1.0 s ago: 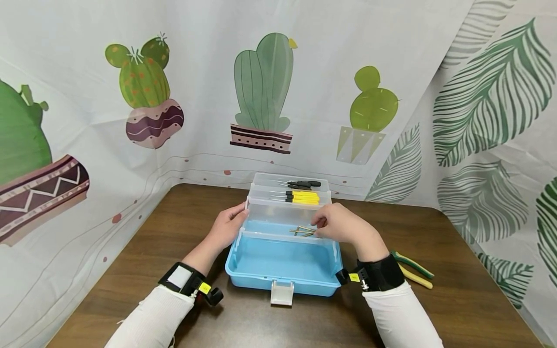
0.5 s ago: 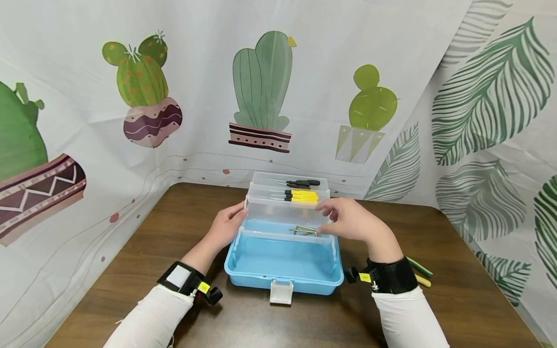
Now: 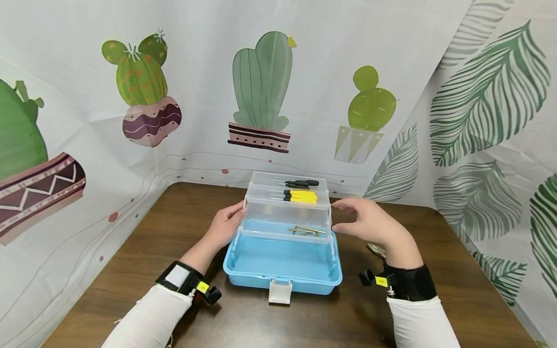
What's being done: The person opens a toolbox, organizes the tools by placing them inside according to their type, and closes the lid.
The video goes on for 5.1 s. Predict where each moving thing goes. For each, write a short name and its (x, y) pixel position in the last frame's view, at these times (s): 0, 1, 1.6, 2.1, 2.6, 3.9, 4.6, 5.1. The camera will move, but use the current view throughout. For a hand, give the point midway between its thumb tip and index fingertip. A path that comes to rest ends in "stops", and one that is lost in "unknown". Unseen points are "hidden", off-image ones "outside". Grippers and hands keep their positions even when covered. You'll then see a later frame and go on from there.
green and yellow pliers: (378, 251) (378, 251) (378, 251) (378, 251) (397, 258) (397, 259) (399, 259) (405, 261)
right hand: (329, 215) (369, 228) (385, 231) (391, 247) (389, 255) (389, 260) (391, 261) (397, 263)

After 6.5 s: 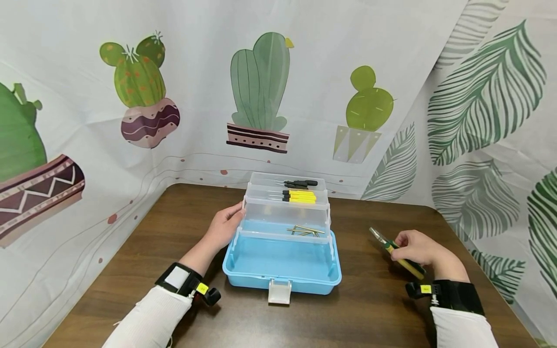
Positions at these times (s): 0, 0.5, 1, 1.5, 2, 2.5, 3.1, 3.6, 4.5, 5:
green and yellow pliers: (395, 251) (393, 243) (389, 235) (382, 231) (371, 229) (356, 230) (326, 232) (308, 236) (300, 239) (298, 243)
right hand: (391, 253) (387, 244) (382, 236) (375, 233) (363, 232) (350, 233) (322, 236) (305, 241) (294, 243) (292, 248)

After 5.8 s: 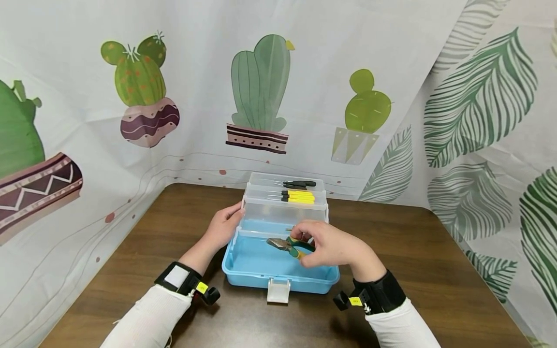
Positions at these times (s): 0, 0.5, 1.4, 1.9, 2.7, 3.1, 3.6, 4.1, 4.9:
green and yellow pliers: (298, 247) (296, 248) (288, 257) (283, 263) (285, 267) stops
right hand: (292, 250) (292, 252) (287, 259) (284, 263) (282, 266) (287, 266) (288, 266) (284, 266) (282, 264)

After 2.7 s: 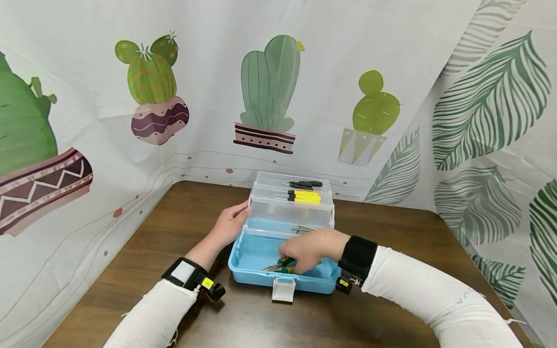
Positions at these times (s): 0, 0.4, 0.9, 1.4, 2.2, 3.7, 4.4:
right hand: (288, 265) (293, 265) (294, 265) (290, 265) (287, 264) (273, 255) (306, 190)

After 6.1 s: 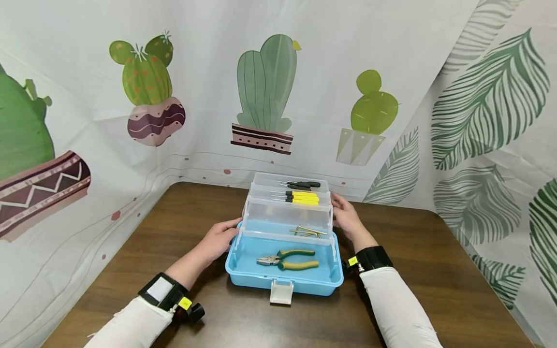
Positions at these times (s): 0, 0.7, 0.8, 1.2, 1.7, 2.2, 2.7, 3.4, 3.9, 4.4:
blue toolbox with clear lid: (285, 244) (285, 244) (285, 244) (285, 244) (285, 244) (286, 243) (287, 241) (286, 238) (286, 233) (285, 229)
right hand: (326, 199) (322, 209) (322, 209) (322, 209) (322, 206) (324, 201) (326, 199) (328, 193) (331, 191) (333, 188)

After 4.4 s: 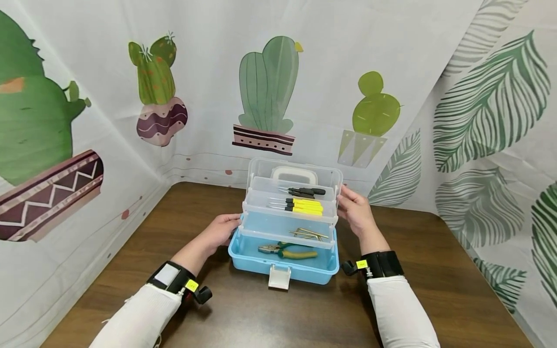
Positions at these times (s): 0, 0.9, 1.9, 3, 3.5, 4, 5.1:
right hand: (334, 189) (338, 190) (338, 187) (324, 205) (317, 219) (315, 225) (311, 230)

